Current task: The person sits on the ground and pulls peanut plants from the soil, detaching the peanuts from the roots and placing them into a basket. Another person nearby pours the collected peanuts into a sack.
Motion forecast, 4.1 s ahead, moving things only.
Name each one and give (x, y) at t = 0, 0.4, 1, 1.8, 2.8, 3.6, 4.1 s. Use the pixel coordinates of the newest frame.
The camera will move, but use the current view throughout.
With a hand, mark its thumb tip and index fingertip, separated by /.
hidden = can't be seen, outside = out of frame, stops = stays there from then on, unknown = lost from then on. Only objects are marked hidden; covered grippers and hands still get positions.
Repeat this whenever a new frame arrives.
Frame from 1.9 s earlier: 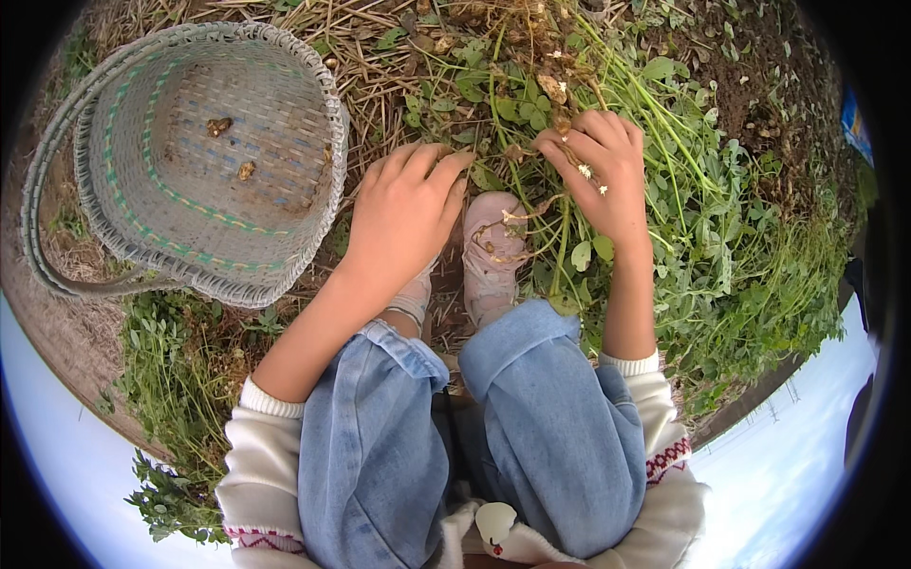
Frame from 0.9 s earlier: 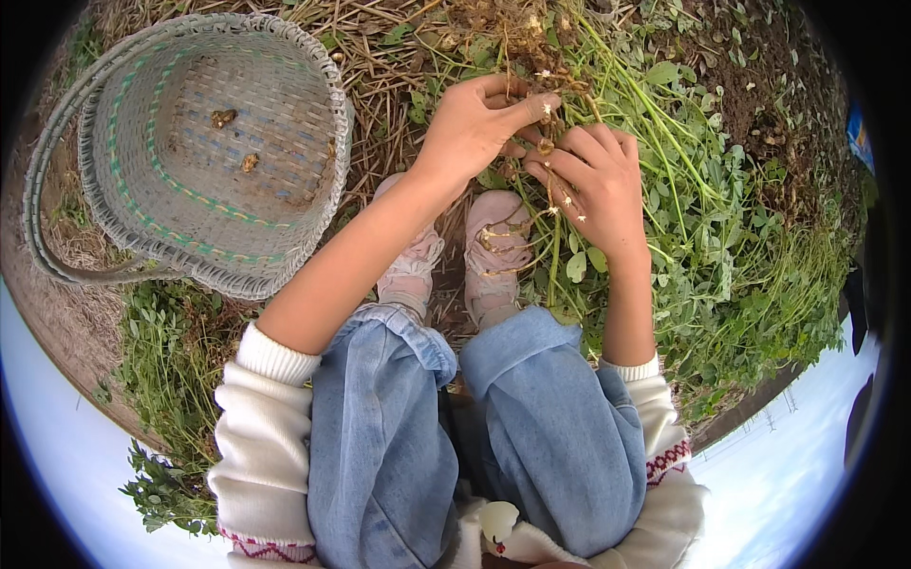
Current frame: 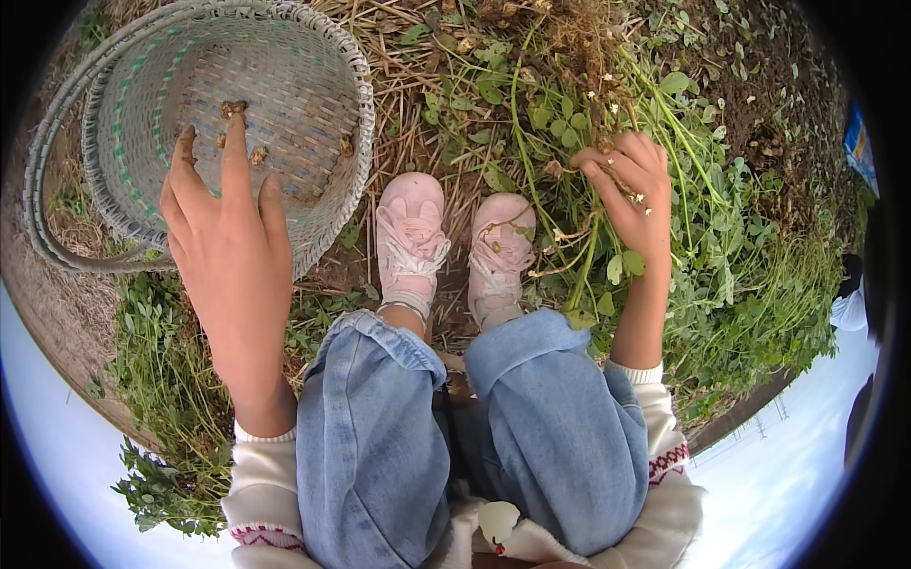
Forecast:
leafy peanut plant with roots: (595, 125) (617, 153) (609, 159) (616, 155) (634, 169) (625, 167) (635, 168)
muddy peanut pod: (235, 107) (242, 89) stops
muddy peanut pod: hidden hidden hidden (451, 15) (271, 57) stops
muddy peanut pod: hidden hidden hidden (476, 62) (187, 114) stops
left hand: (254, 175)/(258, 113) (536, 74)/(535, 67) (557, 70)/(564, 51) (487, 16)/(480, 17) (558, 46)/(568, 43) (629, 30)/(629, 40) outside/(523, 2)
right hand: (581, 170)/(584, 160) (600, 230)/(605, 213) (591, 227)/(596, 213) (595, 224)/(604, 210) (603, 254)/(614, 231) (601, 237)/(609, 222) (603, 233)/(611, 225)

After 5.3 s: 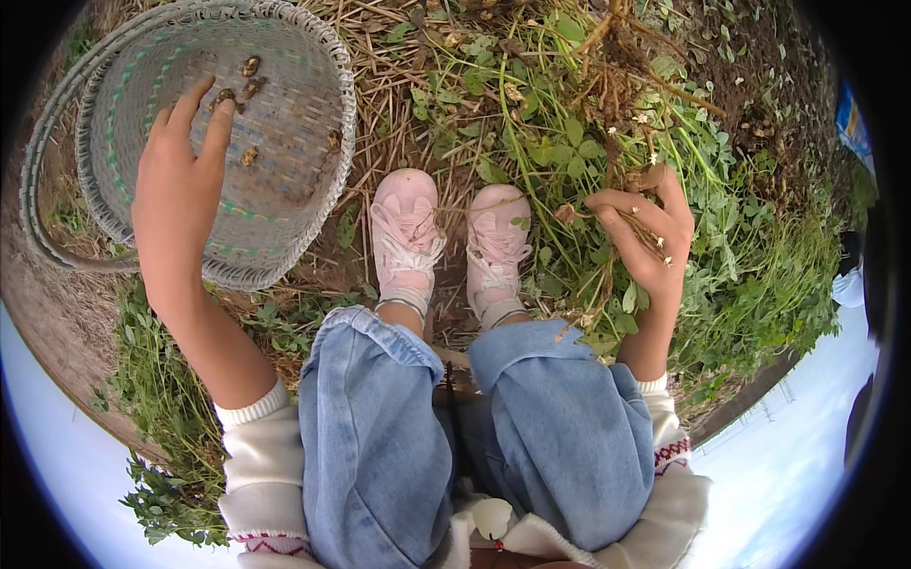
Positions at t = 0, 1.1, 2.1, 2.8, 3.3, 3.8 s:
leafy peanut plant with roots: (615, 149) (650, 169) (550, 153) (657, 180) (800, 341) (851, 387)
left hand: (223, 106)/(207, 84) (491, 123)/(499, 103) (479, 134)/(486, 109) (437, 195)/(458, 170) (342, 443)/(371, 381) (272, 551)/(275, 516)
right hand: (597, 216)/(601, 198) (663, 211)/(642, 228) (558, 219)/(560, 191) (676, 210)/(732, 140) (848, 374)/(859, 343) unknown

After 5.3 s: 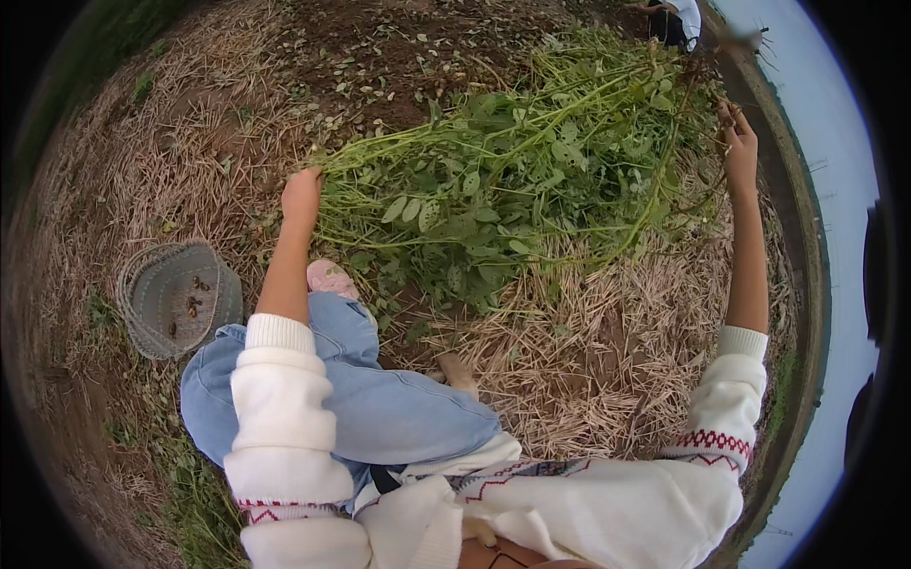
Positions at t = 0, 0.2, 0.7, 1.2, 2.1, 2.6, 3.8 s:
leafy peanut plant with roots: (680, 128) (766, 160) (699, 135) (525, 55) (58, 195) (217, 566) (217, 566)
bunch of green peanut plants: (406, 199) (415, 211) (415, 226) stops
left hand: (319, 178)/(321, 174) (307, 198)/(310, 192) (410, 173)/(418, 161) (369, 193)/(335, 113) (167, 451)/(146, 433) (204, 473)/(184, 453) (168, 300)/(172, 287)
right hand: (728, 109)/(726, 101) (785, 149)/(790, 137) (748, 117)/(743, 100) (600, 6)/outside unknown

